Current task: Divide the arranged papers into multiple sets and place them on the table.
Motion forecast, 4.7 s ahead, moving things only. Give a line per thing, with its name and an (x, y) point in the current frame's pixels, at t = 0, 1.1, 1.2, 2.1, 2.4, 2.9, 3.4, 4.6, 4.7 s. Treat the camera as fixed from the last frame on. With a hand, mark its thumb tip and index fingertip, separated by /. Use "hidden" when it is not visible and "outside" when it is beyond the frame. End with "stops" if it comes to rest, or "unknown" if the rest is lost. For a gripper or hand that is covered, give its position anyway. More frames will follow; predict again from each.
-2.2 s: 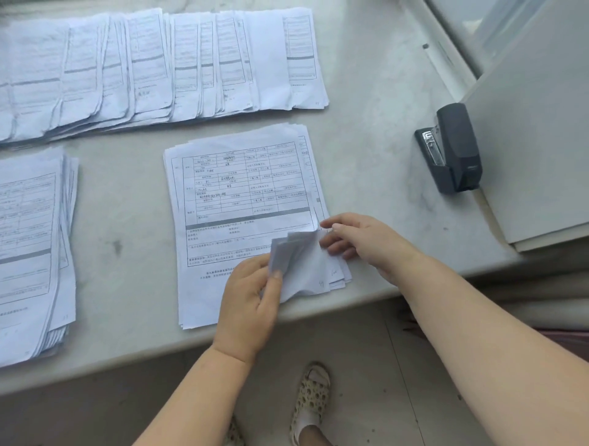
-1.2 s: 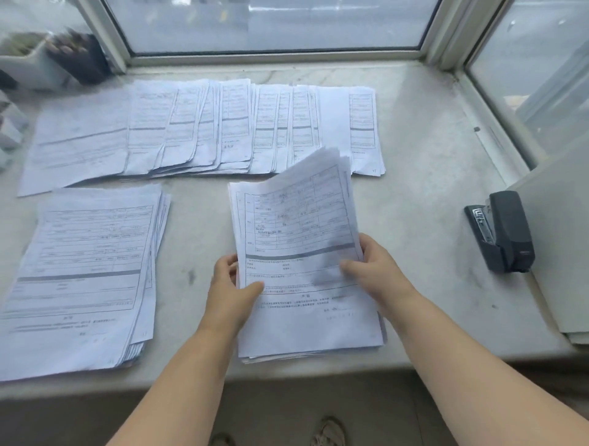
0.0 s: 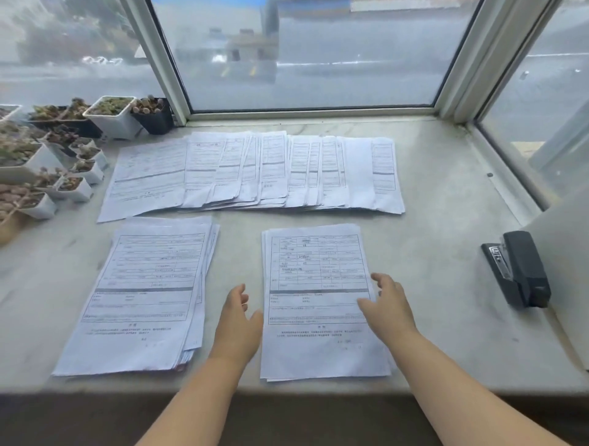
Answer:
left hand: (258, 310)/(244, 284) (148, 373)/(155, 353) (146, 370)/(156, 351) (145, 359)/(159, 349) (140, 333)/(130, 327) (142, 349)/(150, 347) (140, 347)/(145, 350) (136, 331)/(140, 318) (135, 329)/(133, 300)
right hand: (362, 298)/(370, 275) (200, 341)/(196, 333) (199, 344)/(190, 341) (178, 342)/(184, 329) (183, 344)/(180, 320) (177, 334)/(183, 308) (174, 331)/(168, 341) (179, 330)/(167, 331) (177, 342)/(171, 322)

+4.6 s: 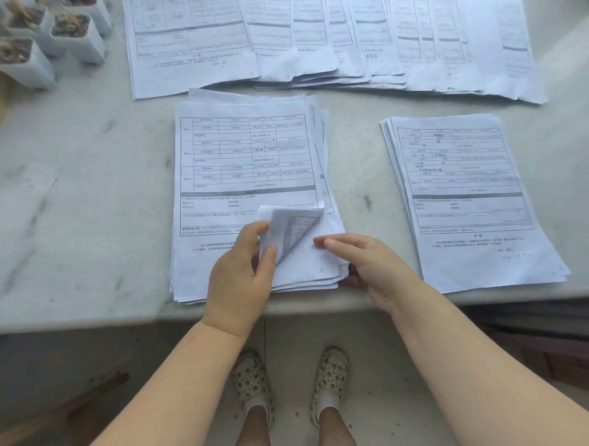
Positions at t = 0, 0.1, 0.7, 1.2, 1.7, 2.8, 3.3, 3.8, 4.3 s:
set of printed forms: (248, 194) (249, 194) (249, 192) (343, 57) outside outside stops
fanned row of overlapping forms: (329, 41) (329, 41) (329, 41) (329, 41) (329, 41) (313, 26) (315, 29) (315, 23) (312, 21)
left hand: (276, 245)/(280, 229) (267, 244)/(268, 206) (267, 243)/(269, 207) (254, 96)/(272, 79) (324, 74)/(332, 54) (315, 63)/(312, 67) (333, 74)/(318, 61) (319, 42)/(321, 56) (298, 49)/(309, 4)
right hand: (321, 243)/(311, 245) (323, 258)/(314, 234) (325, 193)/(314, 227) (391, 147)/(381, 127) (427, 31)/(428, 11) (387, 42)/(386, 34) stops

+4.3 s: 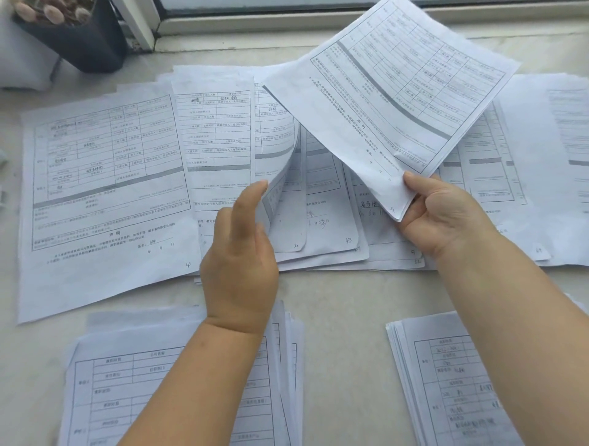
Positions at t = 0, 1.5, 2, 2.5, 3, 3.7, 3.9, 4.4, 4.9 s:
set of printed forms: (391, 99) (401, 83) (320, 151) (302, 159) hidden hidden hidden hidden hidden
set of printed forms: (147, 382) (147, 382) (147, 382) (147, 382) (147, 382) (147, 382) (147, 382) (216, 364) (216, 364)
fanned row of overlapping forms: (276, 170) (278, 169) (201, 161) (269, 167) (300, 169) stops
left hand: (254, 227)/(259, 181) (256, 214)/(255, 220) (106, 196)/(107, 203) (278, 239)/(278, 239) (210, 419)/(234, 413) outside outside outside outside
right hand: (395, 177)/(390, 159) (402, 176)/(401, 157) (394, 173)/(370, 163) (318, 196)/(322, 171) (294, 444)/outside outside outside outside outside

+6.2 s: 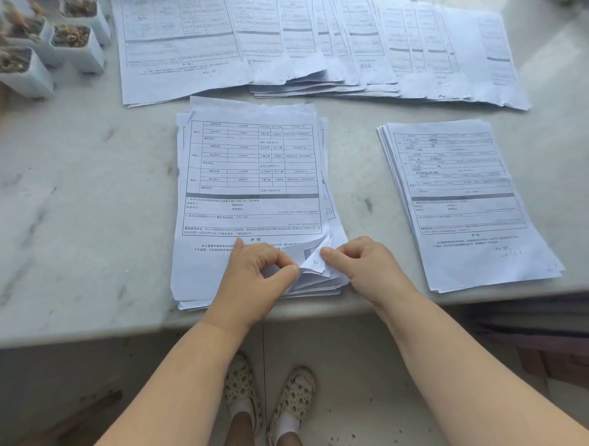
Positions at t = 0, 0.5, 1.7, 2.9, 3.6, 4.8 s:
set of printed forms: (252, 197) (251, 197) (257, 200) (315, 22) (322, 25) outside
fanned row of overlapping forms: (318, 48) (318, 48) (318, 48) (318, 48) (269, 45) (264, 30)
left hand: (298, 264)/(291, 274) (271, 255)/(286, 252) (268, 230)/(278, 234) (273, 75)/(264, 78) (266, 64)/(265, 72) (251, 64)/(250, 60)
right hand: (321, 247)/(339, 266) (331, 258)/(331, 265) (333, 242)/(310, 234) (315, 55)/(313, 44) (317, 55)/(316, 42) (289, 13)/(284, 3)

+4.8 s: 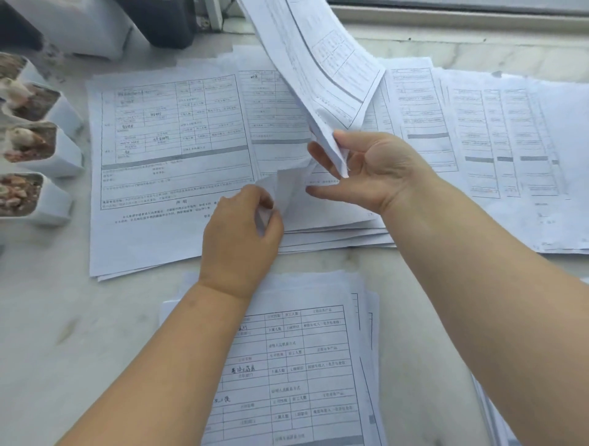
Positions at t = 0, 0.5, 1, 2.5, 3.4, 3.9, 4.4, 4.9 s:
set of printed forms: (318, 64) (429, 99) (281, 144) hidden hidden hidden hidden hidden
set of printed forms: (290, 372) (290, 372) (290, 372) (290, 372) (267, 377) (270, 377) (267, 380) (270, 364)
fanned row of overlapping forms: (290, 156) (274, 153) (217, 154) (370, 168) stops
left hand: (271, 208)/(268, 204) (204, 197)/(170, 185) (211, 197)/(179, 173) outside outside outside outside outside
right hand: (329, 140)/(323, 133) (461, 168)/(452, 149) (331, 181)/(317, 176) outside outside outside outside outside

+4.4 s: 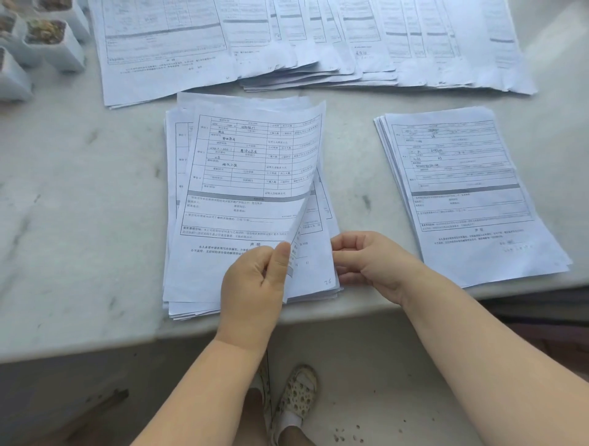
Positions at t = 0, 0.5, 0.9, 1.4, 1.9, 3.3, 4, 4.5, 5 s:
set of printed forms: (247, 197) (249, 196) (343, 100) outside outside (299, 41) hidden hidden hidden
printed form with handwriting: hidden hidden (268, 252) (268, 252) (268, 252) (268, 252) (268, 252) (240, 194) (245, 189)
fanned row of overlapping forms: (308, 39) (308, 39) (308, 39) (308, 39) (279, 22) (273, 25) (322, 29) stops
left hand: (286, 241)/(265, 280) (272, 254)/(277, 258) (259, 154)/(262, 137) (262, 64)/(258, 41) (255, 47)/(254, 55) (246, 74)/(254, 54) (295, 244)/(303, 219) (315, 283)/(308, 267) (272, 250)/(272, 246)
right hand: (320, 259)/(318, 256) (325, 232)/(309, 230) (382, 150)/(371, 139) (416, 21)/(417, 9) outside (302, 32)/(297, 34) (359, 235)/(356, 241) (344, 256)/(348, 264) (344, 237)/(344, 241)

